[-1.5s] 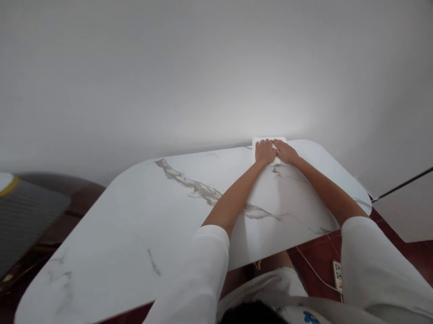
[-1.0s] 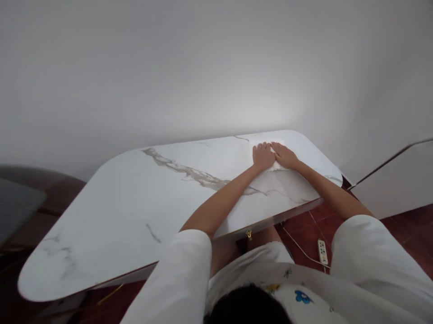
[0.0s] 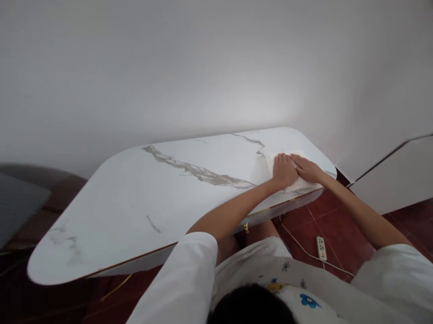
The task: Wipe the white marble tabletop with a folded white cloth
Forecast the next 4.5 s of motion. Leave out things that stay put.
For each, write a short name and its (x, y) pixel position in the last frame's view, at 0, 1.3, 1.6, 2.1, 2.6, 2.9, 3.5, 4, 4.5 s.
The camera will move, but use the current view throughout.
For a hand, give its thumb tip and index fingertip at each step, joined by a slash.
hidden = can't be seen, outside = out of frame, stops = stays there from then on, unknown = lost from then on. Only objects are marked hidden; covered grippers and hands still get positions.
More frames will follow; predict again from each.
folded white cloth: (292, 171) (272, 137) (285, 148) (297, 174) (311, 167) (305, 153) (291, 137) (280, 137) (239, 142)
left hand: (293, 167)/(287, 155) (275, 134)/(272, 129) (288, 143)/(284, 136) (301, 168)/(295, 156) (315, 163)/(309, 152) (309, 149)/(304, 141) (294, 133)/(292, 129) (282, 134)/(281, 130) (236, 138)/(237, 137)
right hand: (295, 168)/(287, 156) (278, 136)/(272, 129) (290, 144)/(284, 136) (302, 169)/(296, 157) (317, 165)/(308, 154) (311, 151)/(304, 142) (296, 133)/(292, 128) (285, 134)/(281, 129) (240, 140)/(238, 134)

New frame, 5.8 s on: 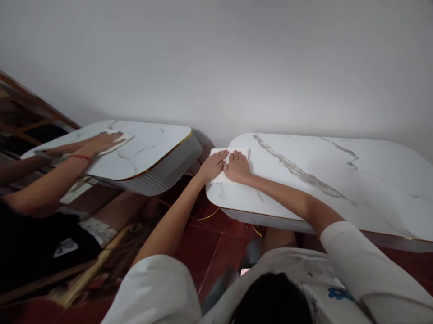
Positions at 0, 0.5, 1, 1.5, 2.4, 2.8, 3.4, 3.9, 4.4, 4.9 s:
folded white cloth: (229, 166) (234, 188) (246, 163) (252, 143) (262, 161) (255, 186) (276, 176) (274, 151) (276, 141) (285, 145)
left hand: (224, 161)/(230, 153) (229, 182)/(234, 170) (245, 156)/(249, 149) (249, 138)/(254, 134) (261, 154)/(266, 147) (252, 179)/(258, 167) (274, 170)/(277, 161) (273, 147)/(276, 142) (276, 137)/(278, 134) (284, 142)/(287, 137)
right hand: (226, 164)/(232, 153) (233, 186)/(233, 171) (249, 159)/(251, 150) (252, 140)/(254, 135) (263, 158)/(267, 148) (255, 184)/(259, 169) (277, 175)/(277, 162) (276, 150)/(275, 142) (279, 139)/(278, 133) (287, 145)/(288, 137)

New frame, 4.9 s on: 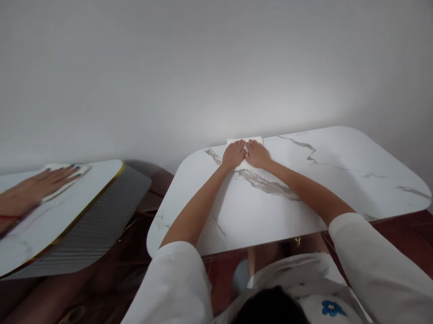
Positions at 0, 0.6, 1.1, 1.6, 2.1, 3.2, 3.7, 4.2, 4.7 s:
folded white cloth: (245, 152) (244, 191) (266, 212) (267, 172) (256, 150) (274, 167) (284, 207) (299, 186) (278, 154)
left hand: (243, 150)/(246, 143) (241, 186)/(241, 172) (262, 206)/(260, 188) (266, 166)/(266, 159) (255, 145)/(256, 141) (273, 163)/(274, 154) (281, 202)/(280, 185) (299, 181)/(296, 167) (279, 150)/(279, 144)
right hand: (246, 152)/(247, 143) (245, 190)/(244, 174) (268, 210)/(262, 191) (271, 170)/(266, 158) (260, 148)/(254, 140) (277, 165)/(274, 153) (287, 204)/(280, 185) (302, 182)/(294, 168) (281, 151)/(277, 142)

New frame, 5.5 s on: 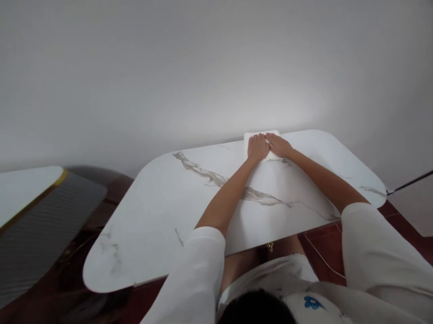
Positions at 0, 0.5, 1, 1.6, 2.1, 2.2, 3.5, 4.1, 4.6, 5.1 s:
folded white cloth: (263, 146) (271, 166) (281, 205) (297, 181) (276, 152) (272, 147) (295, 170) (323, 195) (316, 168) (292, 148)
left hand: (266, 142)/(265, 136) (273, 163)/(271, 153) (284, 201)/(280, 183) (299, 178)/(295, 164) (276, 148)/(270, 140) (274, 144)/(268, 137) (300, 168)/(292, 156) (329, 190)/(317, 173) (321, 164)/(313, 153) (296, 144)/(291, 136)
right hand: (269, 144)/(264, 136) (277, 164)/(272, 153) (287, 199)/(277, 183) (303, 176)/(293, 163) (279, 147)/(274, 140) (276, 142)/(272, 136) (302, 165)/(297, 155) (328, 186)/(319, 172) (322, 162)/(315, 152) (298, 143)/(292, 136)

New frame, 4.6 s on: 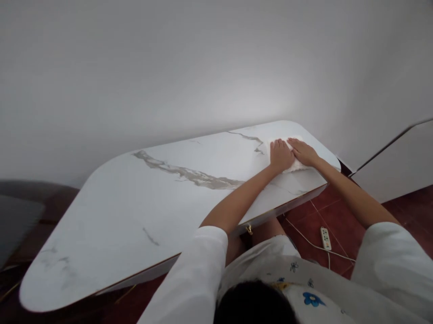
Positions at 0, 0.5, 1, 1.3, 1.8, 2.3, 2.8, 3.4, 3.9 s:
folded white cloth: (287, 155) (265, 139) (269, 132) (279, 138) (294, 158) (315, 165) (309, 145) (291, 131) (279, 129)
left hand: (290, 150)/(283, 141) (268, 135)/(263, 128) (273, 128)/(267, 122) (282, 134)/(276, 127) (300, 154)/(292, 144) (319, 159)/(310, 148) (312, 140)/(305, 134) (294, 127)/(290, 122) (281, 125)/(278, 121)
right hand: (291, 149)/(285, 141) (270, 134)/(264, 128) (274, 128)/(270, 123) (283, 133)/(279, 128) (300, 152)/(294, 144) (320, 158)/(312, 149) (313, 140)/(306, 134) (297, 127)/(292, 122) (284, 125)/(280, 120)

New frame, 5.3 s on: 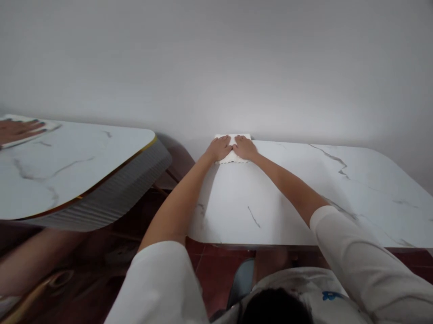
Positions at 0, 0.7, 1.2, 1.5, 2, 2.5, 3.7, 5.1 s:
folded white cloth: (232, 149) (211, 191) (236, 206) (241, 182) (238, 155) (256, 147) (275, 208) (283, 151)
left hand: (231, 146)/(232, 138) (206, 191)/(206, 175) (230, 202)/(226, 186) (237, 178)/(235, 166) (234, 151)/(235, 145) (253, 143)/(253, 138) (273, 204)/(269, 186) (282, 147)/(282, 140)
right hand: (235, 144)/(235, 140) (211, 189)/(214, 173) (238, 201)/(235, 184) (244, 177)/(241, 165) (240, 150)/(238, 143) (257, 144)/(256, 137) (278, 205)/(273, 186) (286, 148)/(285, 140)

